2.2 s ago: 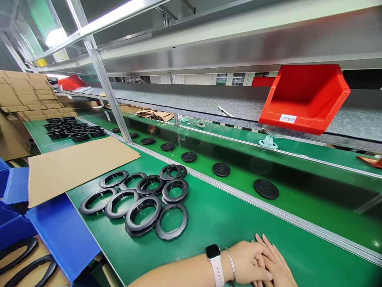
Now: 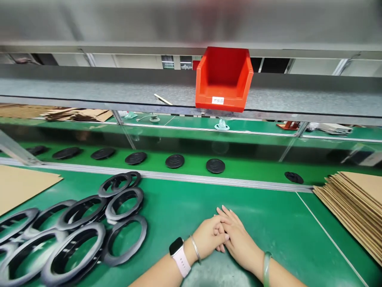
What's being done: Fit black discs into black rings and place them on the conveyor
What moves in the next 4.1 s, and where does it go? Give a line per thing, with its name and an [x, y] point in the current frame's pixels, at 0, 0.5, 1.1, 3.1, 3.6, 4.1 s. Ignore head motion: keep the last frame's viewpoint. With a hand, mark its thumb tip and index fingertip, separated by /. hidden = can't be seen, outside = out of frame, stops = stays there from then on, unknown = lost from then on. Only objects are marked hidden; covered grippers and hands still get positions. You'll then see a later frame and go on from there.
black plastic ring: [124, 204] [124, 204] [130, 201] hidden hidden [220, 225]
black plastic disc: [294, 177] [294, 177] [294, 177] [284, 171] [276, 168] [276, 173]
left hand: [231, 238]/[231, 226] [223, 217]/[221, 212] [150, 188]/[147, 187] unknown
right hand: [219, 232]/[212, 219] [219, 231]/[213, 216] [221, 235]/[214, 217] [281, 169]/[282, 169] [277, 171]/[272, 168] [274, 170]/[273, 172]

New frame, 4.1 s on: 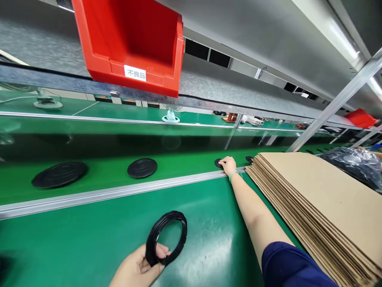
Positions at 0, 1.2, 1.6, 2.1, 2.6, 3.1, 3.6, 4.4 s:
black plastic ring: [167, 239] [163, 235] [165, 234] [166, 233] [167, 234] [169, 233] [170, 241] [181, 204]
black plastic disc: [221, 163] [166, 237] [169, 235] [168, 235] [168, 234] [170, 234] [169, 242] [181, 204]
left hand: [167, 264]/[161, 254] [169, 256]/[157, 232] [170, 258]/[157, 235] [169, 259]/[156, 236] [173, 258]/[159, 228] [173, 251]/[162, 226] [177, 261]/[167, 230] outside
right hand: [220, 161]/[219, 162] [164, 240]/[164, 236] [165, 241]/[166, 235] [167, 238]/[162, 225] [175, 217]/[175, 214] [173, 219]/[178, 216] [167, 240]/[172, 220] [192, 194]/[185, 193]

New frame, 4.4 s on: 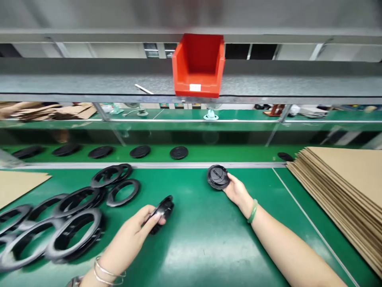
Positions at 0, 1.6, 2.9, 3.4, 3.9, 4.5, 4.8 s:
black plastic ring: [218, 177] [205, 155] stops
black plastic disc: [218, 177] [205, 155] stops
black plastic ring: [161, 214] hidden [204, 197] stops
black plastic disc: [285, 157] [261, 149] [210, 192] stops
right hand: [226, 173]/[221, 171] [264, 151]/[264, 151] [208, 200]/[205, 198] [207, 200]/[205, 199] stops

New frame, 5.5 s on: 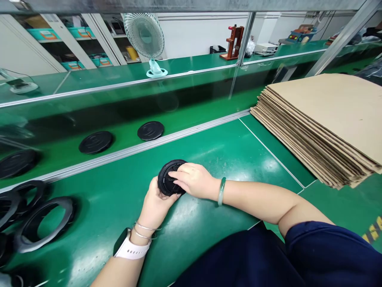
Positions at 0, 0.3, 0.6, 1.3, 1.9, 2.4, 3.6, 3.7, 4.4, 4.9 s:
black plastic ring: [174, 178] [174, 178] [174, 176] [177, 179] [180, 170] [182, 156] [184, 147] [185, 138] [176, 117] [176, 117]
black plastic disc: [174, 178] [174, 178] [174, 176] [177, 179] [180, 170] [182, 156] [184, 147] [185, 138] [176, 117] [176, 117]
black plastic ring: [44, 224] [44, 224] [44, 224] [44, 224] [44, 224] [167, 179] [167, 174] [167, 174] hidden hidden
black plastic disc: hidden hidden hidden hidden [253, 100] [253, 100] [253, 100] [253, 100] [253, 100] [235, 102]
left hand: [181, 191]/[168, 177] [181, 191]/[167, 177] [180, 190]/[166, 176] [183, 192]/[171, 173] [139, 185]/[128, 174] [159, 194]/[157, 171] [156, 179]/[163, 173] [155, 178]/[161, 172] unknown
right hand: [174, 181]/[169, 175] [175, 180]/[168, 173] [180, 166]/[177, 157] [175, 178]/[176, 165] [180, 166]/[183, 155] [186, 151]/[186, 145] [193, 138]/[187, 137] [192, 132]/[187, 130] [229, 102]/[233, 97] [234, 101]/[238, 100]

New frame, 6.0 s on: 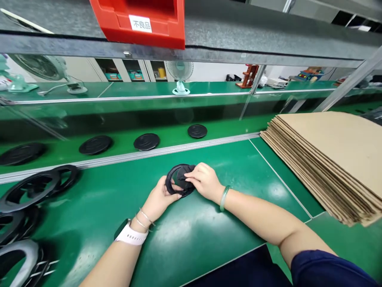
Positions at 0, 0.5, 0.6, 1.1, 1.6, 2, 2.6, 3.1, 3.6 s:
right hand: [188, 178]/[185, 176] [182, 181]/[180, 180] [183, 181]/[179, 180] [182, 181]/[181, 181] [183, 182]/[182, 181] [182, 182]/[178, 174] [183, 177]/[181, 166] [185, 171]/[188, 170] [180, 184]/[184, 170]

